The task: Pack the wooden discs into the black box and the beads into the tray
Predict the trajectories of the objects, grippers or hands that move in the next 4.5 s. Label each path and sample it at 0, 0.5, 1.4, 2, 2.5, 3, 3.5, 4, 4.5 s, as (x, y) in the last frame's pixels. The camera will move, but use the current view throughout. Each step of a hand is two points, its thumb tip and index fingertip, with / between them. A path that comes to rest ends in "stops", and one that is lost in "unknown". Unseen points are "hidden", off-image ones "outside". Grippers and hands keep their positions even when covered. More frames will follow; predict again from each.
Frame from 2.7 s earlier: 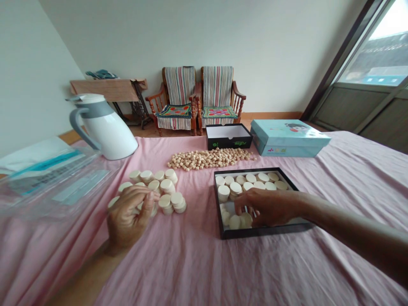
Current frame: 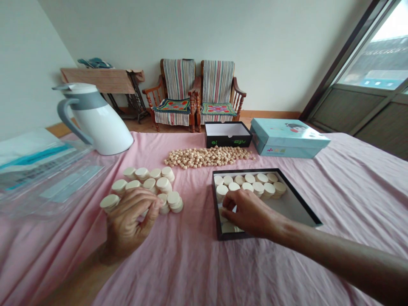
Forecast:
pale wooden disc: hidden (227, 227) (227, 227) (227, 227) (226, 225) (230, 210) (224, 207) stops
left hand: (157, 204)/(163, 209) (158, 203)/(164, 210) (159, 203)/(164, 209) (159, 204)/(163, 210) (160, 202)/(163, 210) (182, 214)/(190, 208) (230, 225)/(227, 207) (213, 207)/(219, 203) (216, 213)/(223, 201)
right hand: (225, 211)/(225, 210) (244, 213)/(231, 223) (233, 217)/(228, 224) (237, 217)/(233, 219) (231, 231)/(229, 226) (235, 212)/(234, 214) (228, 206)/(228, 212) (243, 216)/(227, 222) (241, 206)/(222, 203)

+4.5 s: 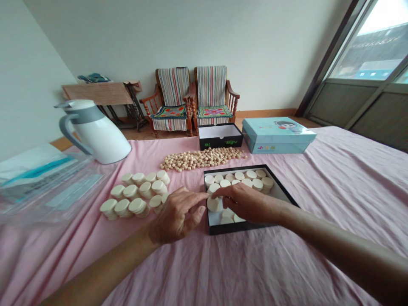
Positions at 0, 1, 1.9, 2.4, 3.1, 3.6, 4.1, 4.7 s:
pale wooden disc: (227, 221) (227, 221) (227, 221) (227, 221) (227, 221) (223, 215) (212, 201) (212, 202)
left hand: (203, 209)/(211, 198) (178, 214)/(188, 209) (177, 213)/(185, 210) (177, 213)/(185, 210) (178, 212)/(184, 210) (178, 212)/(185, 211) (178, 214)/(185, 212) (184, 223)/(190, 217)

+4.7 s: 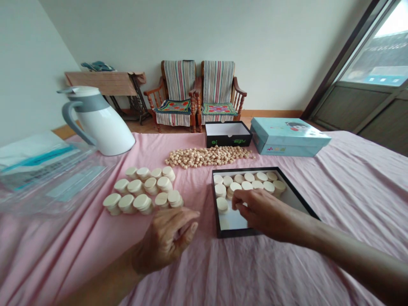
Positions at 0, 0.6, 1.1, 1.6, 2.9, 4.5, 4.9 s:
pale wooden disc: hidden hidden hidden (238, 226) (222, 197) hidden hidden
left hand: (193, 223)/(200, 218) (211, 239)/(215, 236) (204, 231)/(209, 234) stops
right hand: (240, 204)/(237, 210) (245, 215)/(234, 219) (233, 220)/(222, 228) (254, 216)/(249, 228) (227, 198)/(222, 203) (238, 201)/(234, 209) (238, 210)/(231, 217)

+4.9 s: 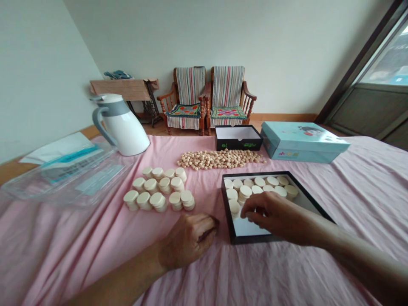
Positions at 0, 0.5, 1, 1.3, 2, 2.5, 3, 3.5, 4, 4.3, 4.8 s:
short stack of pale wooden discs: (187, 199) (187, 199) (189, 202) (189, 203) (191, 204) (243, 205) (248, 210) (253, 214) (258, 218) (259, 216) (267, 222)
left hand: (214, 231)/(221, 232) (186, 209)/(194, 192) unknown
right hand: (249, 212)/(242, 219) (307, 174)/(298, 169) (311, 176)/(301, 172) (307, 177)/(299, 172) (306, 178)/(298, 173) (308, 177)/(298, 172) (305, 178)/(296, 173) (305, 178)/(295, 175) (303, 178)/(293, 175) (303, 179)/(293, 176) (299, 181)/(290, 179)

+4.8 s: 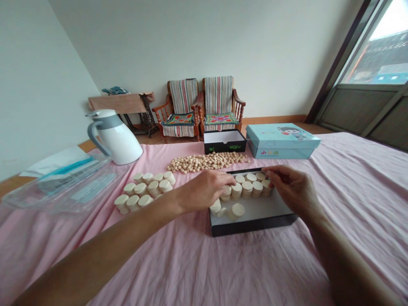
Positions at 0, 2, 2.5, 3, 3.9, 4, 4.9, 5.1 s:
short stack of pale wooden discs: (237, 212) hidden hidden (224, 202) stops
pale wooden disc: hidden (191, 222) (191, 222) (191, 221) (224, 194) (231, 192) hidden hidden
left hand: (227, 191)/(236, 193) (196, 213)/(197, 215) (196, 213)/(197, 215) (196, 214)/(197, 215) (190, 206)/(192, 205) (187, 205)/(190, 205) (191, 209)/(193, 211) (191, 210)/(193, 211)

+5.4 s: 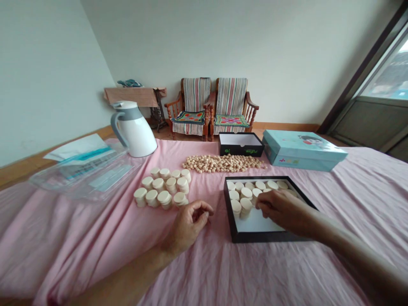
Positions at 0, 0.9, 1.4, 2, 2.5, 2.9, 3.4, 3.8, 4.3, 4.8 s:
short stack of pale wooden discs: (180, 200) (180, 200) (177, 201) (187, 206) (272, 212) (269, 212) (267, 216) (266, 218) (267, 218) (255, 223)
left hand: (210, 214)/(214, 214) (153, 231)/(158, 238) (154, 229)/(159, 238) (153, 229)/(158, 237) (155, 225)/(158, 234) (155, 224)/(159, 234) (188, 228)/(192, 242) stops
right hand: (261, 203)/(264, 216) (181, 206)/(184, 196) (179, 210)/(174, 199) (190, 205)/(185, 200) (277, 220)/(265, 212) (277, 224)/(265, 217) (278, 230)/(265, 224) (275, 232)/(259, 222) (282, 229)/(266, 219) (273, 230)/(267, 233)

